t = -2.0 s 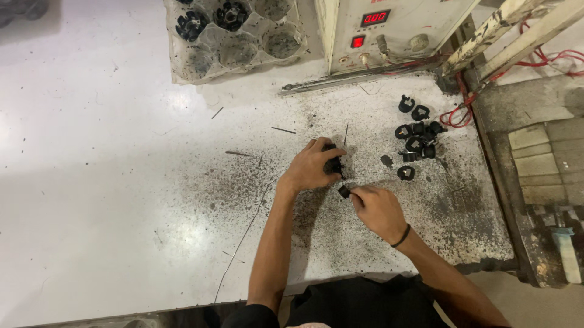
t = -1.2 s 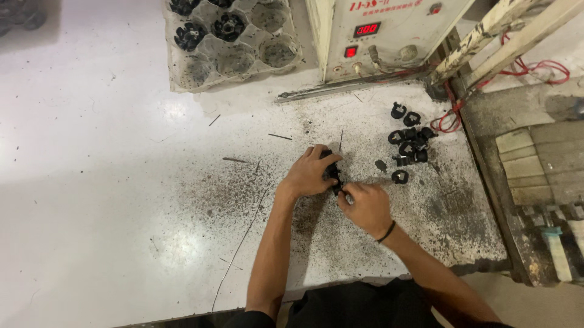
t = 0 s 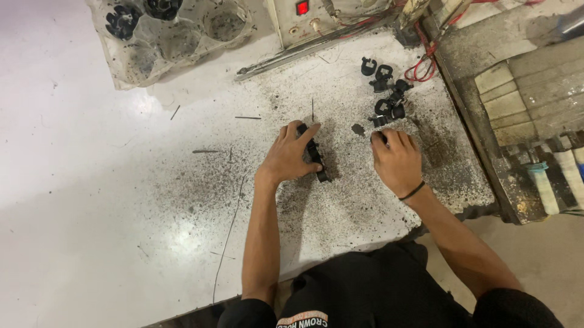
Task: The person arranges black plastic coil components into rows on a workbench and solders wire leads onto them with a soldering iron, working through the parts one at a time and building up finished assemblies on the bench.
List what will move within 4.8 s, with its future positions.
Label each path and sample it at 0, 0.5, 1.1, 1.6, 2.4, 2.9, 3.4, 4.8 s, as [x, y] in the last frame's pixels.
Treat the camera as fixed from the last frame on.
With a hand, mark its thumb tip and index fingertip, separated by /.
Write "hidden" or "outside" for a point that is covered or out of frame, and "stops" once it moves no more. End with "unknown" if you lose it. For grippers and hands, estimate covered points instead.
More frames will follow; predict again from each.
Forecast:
black plastic coil: [379, 138] [330, 187] [334, 180] [337, 178] [346, 179] stops
black plastic coil: [379, 120] [379, 120] [374, 165] [350, 191] stops
black plastic coil: [383, 108] [383, 108] [383, 108] [383, 108] [383, 108] [383, 108] [392, 98] [356, 200]
black plastic coil: [398, 112] [398, 112] [398, 112] [398, 112] [398, 112] [398, 112] hidden [398, 125]
left hand: [320, 172]/[319, 124] [327, 183]/[324, 125] [332, 186]/[330, 177] [337, 184]/[336, 177] [326, 153]/[324, 145] [326, 155]/[326, 146] [331, 157]/[328, 150] [352, 210]/[354, 199]
right hand: [369, 148]/[372, 139] [332, 194]/[340, 194] [371, 174]/[373, 160] [347, 175]/[351, 173] [345, 153]/[342, 150] [346, 148]/[345, 151] [402, 110]/[391, 101] [395, 132]/[403, 108]

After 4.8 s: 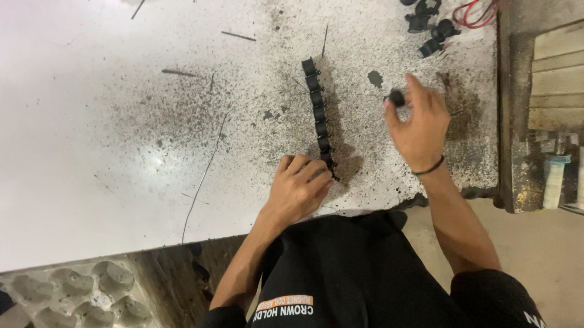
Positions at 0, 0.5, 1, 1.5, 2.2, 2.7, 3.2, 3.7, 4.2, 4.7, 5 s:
black plastic coil: [396, 97] [336, 188] [334, 190] [336, 189] [337, 188] [336, 190] [335, 195] stops
black plastic coil: [429, 47] [429, 47] [430, 55] [400, 72] [406, 64] [406, 64] [328, 71] [332, 76] [333, 71] stops
black plastic coil: outside outside outside outside outside outside outside [382, 38] [335, 83] stops
black plastic coil: [417, 23] [417, 23] [417, 23] [417, 23] [417, 23] [417, 23] [417, 23] [417, 23] [417, 23] [364, 104] [340, 101]
left hand: [324, 184]/[328, 173] [327, 183]/[330, 175] [326, 195]/[331, 185] [330, 201]/[337, 190] [331, 199]/[334, 192] [333, 194]/[332, 181] [310, 65]/[313, 49] [330, 78]/[335, 64] [333, 74]/[346, 56] [335, 92]/[350, 66] [336, 91]/[350, 72]
right hand: [390, 103]/[408, 78] [343, 196]/[348, 192] [435, 66]/[432, 53] [402, 84]/[409, 69] [351, 174]/[347, 166] [442, 96]/[447, 81] [337, 63]/[339, 63] [371, 35]/[374, 30] [353, 79]/[359, 79] [354, 115]/[363, 94] [341, 111]/[348, 108]

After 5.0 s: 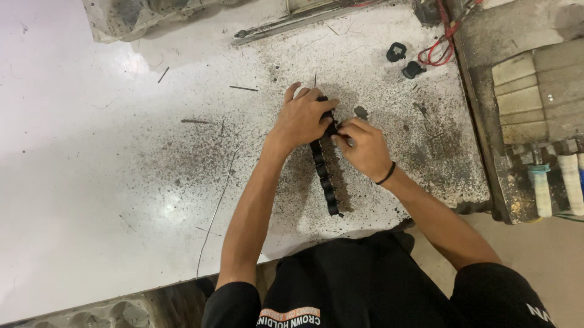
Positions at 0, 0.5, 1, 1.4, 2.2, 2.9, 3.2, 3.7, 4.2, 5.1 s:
black plastic coil: [323, 102] [324, 102] [325, 104] [336, 93] stops
black plastic coil: [328, 116] [327, 113] [329, 119] [340, 106] stops
black plastic coil: [332, 128] [329, 124] [331, 130] [344, 119] stops
black plastic coil: [396, 52] [356, 124] [348, 134] stops
black plastic coil: [412, 69] [412, 69] [411, 72] [357, 161] [345, 153] [353, 145] stops
thin solder wire: [215, 212] [215, 212] [215, 212] [215, 212] [215, 212] [210, 231] [262, 236] [363, 246] [376, 243] [415, 237]
soldering iron with white handle and teal collar: [538, 169] [538, 169] [538, 169] [538, 169] [538, 169] [538, 169] [538, 169] [538, 169] [538, 169] [553, 220]
soldering iron with white handle: [570, 179] [570, 179] [570, 179] [570, 179] [570, 179] [570, 179] [570, 179] [577, 178] outside outside
left hand: [327, 120]/[337, 104] [329, 136]/[340, 108] [334, 138]/[343, 108] [340, 146]/[340, 133] [339, 146]/[341, 142] [241, 151]/[240, 147] [272, 185]/[279, 187] [401, 243]/[407, 244] [415, 239]/[417, 240] [435, 230]/[441, 229]
right hand: [333, 136]/[339, 133] [360, 121]/[362, 122] [398, 85]/[409, 77] [357, 169]/[365, 160] [349, 161]/[354, 161] [481, 186]/[482, 182] [530, 205]/[544, 200] [545, 191]/[560, 191] [575, 224]/outside [535, 230]/[554, 232]

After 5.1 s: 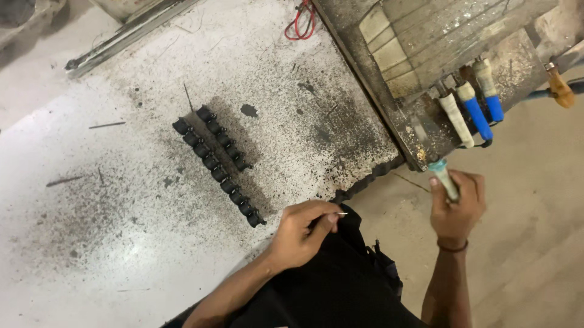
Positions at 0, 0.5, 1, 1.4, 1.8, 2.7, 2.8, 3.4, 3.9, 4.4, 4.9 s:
thin solder wire: [340, 214] [304, 162] [226, 155] [235, 150] [233, 148] [214, 137] [222, 136] hidden hidden hidden hidden
soldering iron with white handle and teal collar: [438, 166] [290, 151] [316, 157] [299, 159] [290, 158] [298, 140] [294, 138] [264, 142] [292, 121] [262, 124] [281, 112]
left hand: [335, 217]/[341, 213] [311, 177]/[317, 169] [227, 174]/[229, 159] [236, 166]/[234, 152] [239, 164]/[234, 151] [222, 154]/[218, 134] [231, 155]/[226, 137] [239, 149]/[237, 134] [211, 133]/[205, 119] [235, 135]/[230, 125] [182, 136]/[167, 118]
right hand: [430, 177]/[445, 173] [314, 216]/[313, 203] [330, 163]/[323, 145] [310, 165]/[310, 147] [302, 161]/[303, 144] [315, 144]/[309, 127] [310, 144]/[306, 126] [277, 144]/[275, 128] [308, 124]/[302, 109] [270, 128]/[271, 110] [295, 112]/[287, 97]

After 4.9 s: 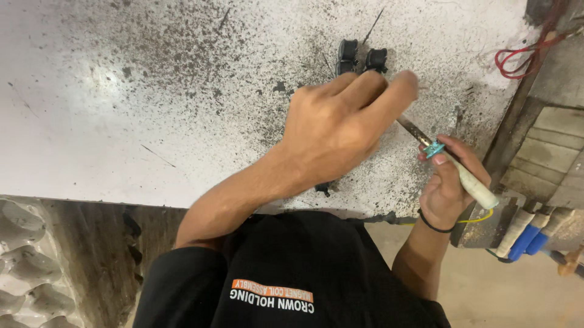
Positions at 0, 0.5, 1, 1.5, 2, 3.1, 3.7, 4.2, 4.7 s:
soldering iron with white handle and teal collar: [433, 149] [432, 135] [432, 132] [444, 117] [441, 111] [418, 118] [406, 102] [411, 106] [406, 131]
left hand: [367, 107]/[388, 88] [361, 94]/[367, 87] [361, 96]/[370, 83] [369, 62]/[375, 51] [364, 75]/[368, 68] [319, 69]/[334, 55] [337, 71]/[339, 65] [331, 72]/[341, 64] [324, 89]/[333, 80]
right hand: [441, 157]/[445, 139] [437, 144]/[445, 126] [438, 142]/[446, 125] [454, 126]/[457, 107] [445, 119]/[452, 99] [425, 128]/[431, 111] [411, 109]/[415, 89] [419, 116]/[427, 96] [411, 140]/[419, 120]

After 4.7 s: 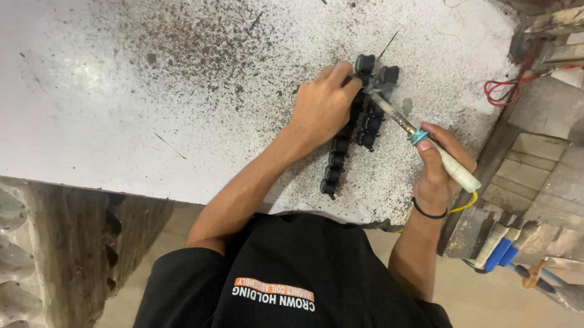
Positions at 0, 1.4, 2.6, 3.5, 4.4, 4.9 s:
thin solder wire: hidden [360, 110] [353, 126] [345, 128] [343, 147] [342, 157]
soldering iron with white handle and teal collar: [419, 137] [409, 153] [401, 174] [403, 182] [386, 187] [391, 206]
left hand: [344, 93]/[354, 85] [341, 114]/[353, 106] [339, 128]/[347, 122] [331, 139]/[337, 130] [344, 149]/[349, 141] [328, 161]/[336, 153]
right hand: [423, 145]/[431, 128] [412, 160]/[419, 144] [404, 180]/[410, 163] [408, 188]/[414, 173] [387, 192]/[395, 178] [392, 213]/[397, 196]

